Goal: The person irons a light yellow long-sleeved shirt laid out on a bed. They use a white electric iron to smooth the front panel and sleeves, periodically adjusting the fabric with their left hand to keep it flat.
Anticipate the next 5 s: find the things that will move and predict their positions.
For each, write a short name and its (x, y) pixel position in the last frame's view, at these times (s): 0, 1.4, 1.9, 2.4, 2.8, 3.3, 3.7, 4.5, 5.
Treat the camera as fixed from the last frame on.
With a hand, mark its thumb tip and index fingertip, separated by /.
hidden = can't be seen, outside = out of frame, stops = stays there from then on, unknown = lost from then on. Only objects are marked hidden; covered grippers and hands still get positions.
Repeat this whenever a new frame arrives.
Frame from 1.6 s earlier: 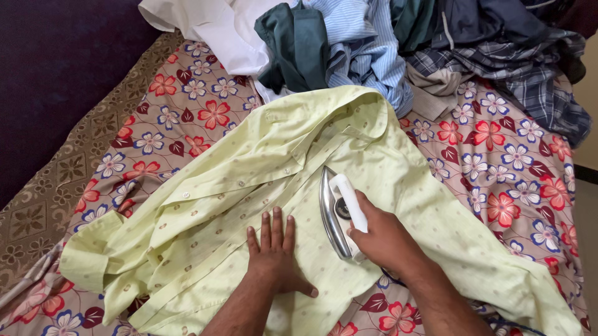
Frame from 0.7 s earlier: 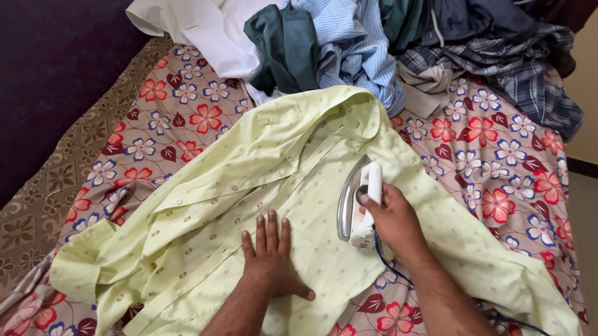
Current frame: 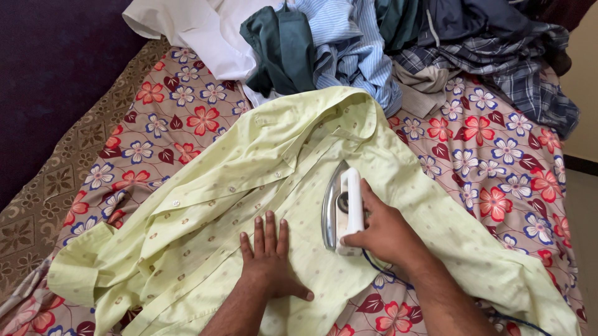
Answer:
white electric iron: (343, 209) (334, 202) (328, 219) (321, 238) (321, 247) (319, 235) (332, 219) (329, 242) (342, 231)
right hand: (342, 242)/(363, 180) (337, 230)/(347, 181) (343, 249)/(333, 201) (341, 271)/(320, 231) (328, 261)/(322, 254) (327, 247)/(324, 231) (338, 227)/(345, 207) (332, 251)/(325, 227) (343, 238)/(346, 229)

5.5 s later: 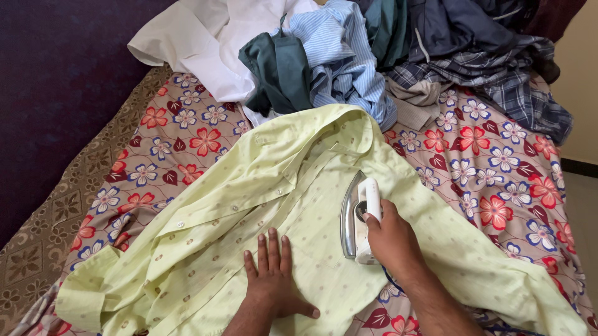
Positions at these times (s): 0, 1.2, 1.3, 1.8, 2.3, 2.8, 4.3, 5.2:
white electric iron: (361, 218) (320, 236) (322, 230) (329, 227) (328, 217) (331, 200) (330, 256) (351, 245)
right hand: (368, 217)/(378, 206) (329, 237)/(331, 219) (334, 234)/(336, 216) (346, 274)/(336, 209) (340, 256)/(327, 211) (340, 233)/(336, 202) (341, 295)/(318, 261) (353, 272)/(341, 251)

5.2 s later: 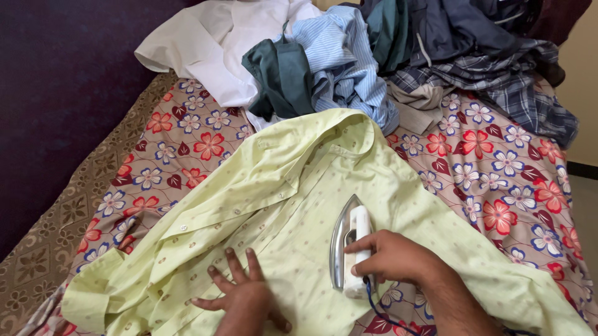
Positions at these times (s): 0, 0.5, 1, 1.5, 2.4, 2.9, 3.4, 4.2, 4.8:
white electric iron: (351, 247) (353, 281) (357, 244) (365, 244) (460, 221) (515, 215) (524, 216) (524, 216) (515, 212)
light yellow long-sleeved shirt: (292, 229) (292, 229) (292, 229) (292, 229) (292, 229) (292, 229) (292, 229) (350, 200) (336, 204)
left hand: (289, 329)/(246, 249) (289, 330)/(243, 250) (290, 329)/(244, 249) (296, 312)/(257, 241) (332, 283)/(318, 238) (327, 270)/(298, 231) (353, 251)/(318, 209) (388, 83)/(381, 76) (355, 263)/(365, 235)
right hand: (353, 274)/(342, 253) (367, 311)/(350, 298) (363, 262)/(356, 248) (369, 245)/(361, 236) (480, 226)/(469, 214) (535, 225)/(536, 216) (457, 272)/(456, 251) (502, 209)/(503, 216) (543, 221)/(562, 200)

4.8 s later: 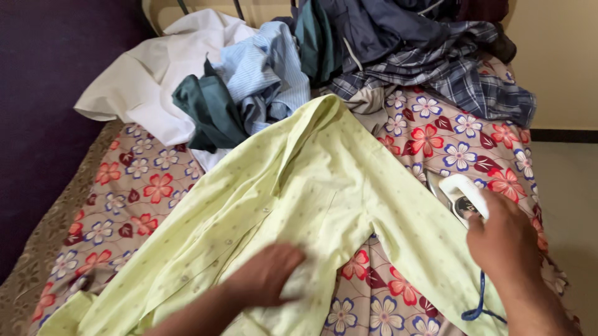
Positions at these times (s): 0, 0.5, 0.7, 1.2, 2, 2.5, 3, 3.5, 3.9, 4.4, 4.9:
white electric iron: (462, 201) (554, 174) (504, 191) (399, 229) (329, 235) (326, 230) (312, 241) (302, 261) (306, 254) (317, 240) (291, 272)
light yellow long-sleeved shirt: (282, 224) (271, 243) (271, 243) (265, 247) (253, 254) (260, 252) (242, 253) (246, 250) (235, 253) stops
left hand: (299, 286)/(305, 255) outside/(264, 319) outside/(251, 325) (212, 311)/(192, 296) outside outside (222, 334)/(201, 294) (170, 299)/(129, 292) outside/(237, 281) outside/(226, 286) outside/(223, 286)
right hand: (470, 213)/(484, 189) (560, 212)/(575, 210) unknown

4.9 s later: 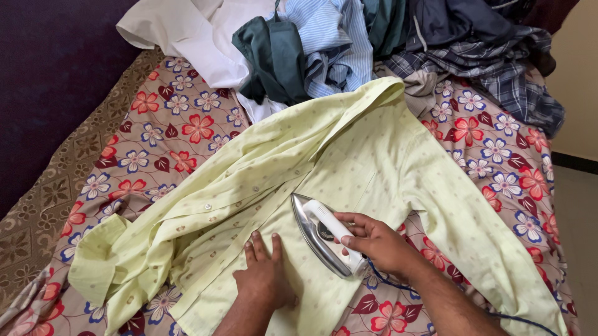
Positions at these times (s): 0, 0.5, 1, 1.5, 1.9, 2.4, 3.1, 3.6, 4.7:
white electric iron: (327, 235) (342, 221) (339, 237) (336, 239) (364, 213) (362, 218) (346, 223) (334, 233) (322, 244)
light yellow long-sleeved shirt: (292, 203) (292, 203) (294, 202) (298, 196) (301, 194) (303, 200) (299, 205) stops
left hand: (294, 304)/(272, 233) (287, 304)/(271, 232) (283, 258)/(267, 229) (291, 189)/(289, 166) (285, 179)/(279, 162) (274, 275)/(274, 229) (204, 326)/(222, 273) outside/(220, 271) outside/(219, 270)
right hand: (344, 241)/(334, 220) (353, 224)/(357, 207) (348, 239)/(342, 233) (339, 240)/(335, 237) (372, 211)/(366, 209) (368, 217)/(364, 212) (350, 222)/(345, 207) (341, 227)/(334, 205) (327, 238)/(317, 215)

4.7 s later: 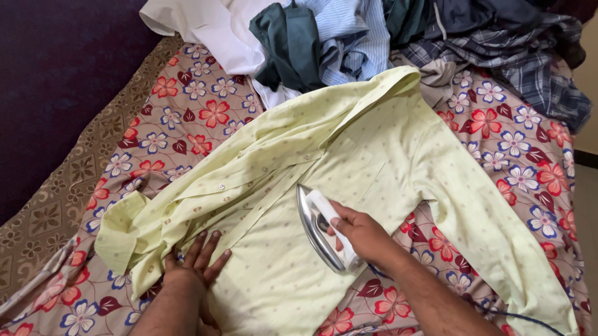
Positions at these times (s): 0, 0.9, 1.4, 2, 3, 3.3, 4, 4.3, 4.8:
white electric iron: (327, 229) (319, 243) (312, 271) (328, 249) (352, 218) (337, 239) (357, 209) (372, 200) (371, 199)
left hand: (213, 333)/(229, 250) (215, 334)/(229, 250) (211, 330)/(230, 250) (209, 330)/(229, 251) (210, 330)/(230, 251) (213, 330)/(230, 251) (213, 325)/(229, 251) (215, 325)/(230, 251) (210, 319)/(229, 250)
right hand: (332, 223)/(323, 201) (324, 239)/(309, 217) (321, 274)/(298, 259) (336, 246)/(318, 221) (363, 207)/(353, 203) (340, 232)/(333, 232) (362, 198)/(358, 193) (381, 187)/(387, 176) (377, 190)/(381, 179)

